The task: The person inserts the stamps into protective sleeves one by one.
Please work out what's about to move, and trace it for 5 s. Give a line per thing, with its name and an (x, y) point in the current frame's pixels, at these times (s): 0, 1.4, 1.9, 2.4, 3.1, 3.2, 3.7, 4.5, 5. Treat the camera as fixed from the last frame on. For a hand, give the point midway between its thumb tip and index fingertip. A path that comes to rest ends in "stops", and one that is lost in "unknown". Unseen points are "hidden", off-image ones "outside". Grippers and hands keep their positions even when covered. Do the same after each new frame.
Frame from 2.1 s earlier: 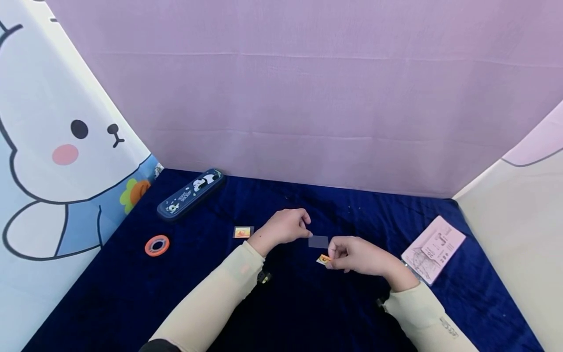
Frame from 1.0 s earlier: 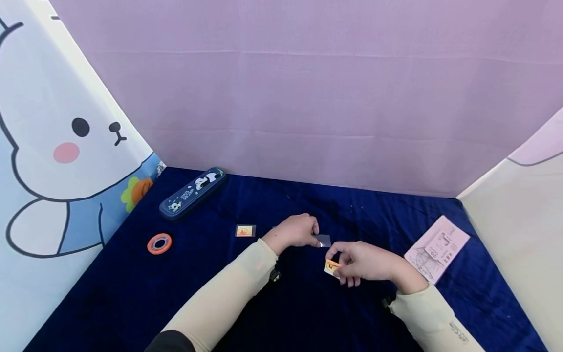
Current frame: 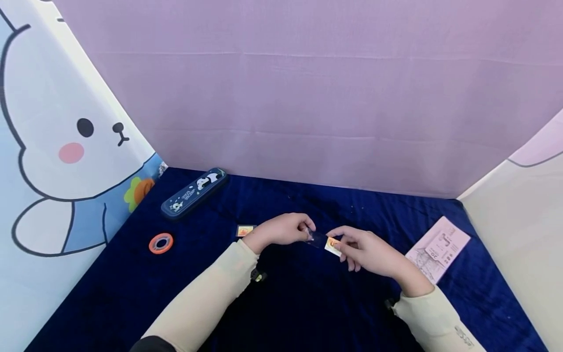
orange and yellow stamp: (333, 246) (327, 226) stops
clear plastic stamp sleeve: (317, 240) (304, 225) (304, 224) (306, 224) stops
right hand: (330, 241) (330, 228) (327, 225) (326, 223) (325, 228) (325, 229) (326, 228) stops

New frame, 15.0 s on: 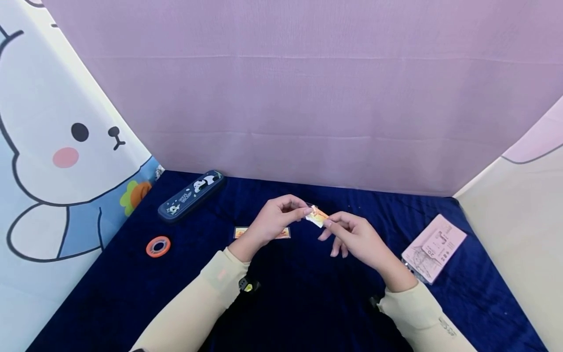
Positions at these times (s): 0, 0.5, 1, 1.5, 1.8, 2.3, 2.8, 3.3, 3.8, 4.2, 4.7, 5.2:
left hand: (308, 210) (309, 212) (311, 216) (314, 216) (314, 216) (316, 219) (306, 214) (306, 215) (308, 216) (309, 219) (309, 219) (307, 215)

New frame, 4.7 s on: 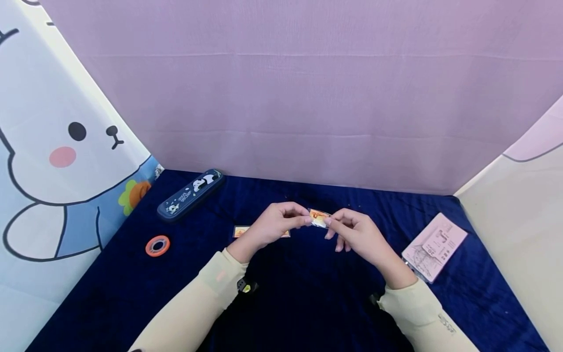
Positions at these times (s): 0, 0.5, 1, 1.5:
orange and yellow stamp: (319, 218) (314, 212) (317, 225) (312, 231)
clear plastic stamp sleeve: (318, 218) (316, 213) (318, 225) (313, 231)
left hand: (309, 218) (306, 214) (310, 227) (304, 237)

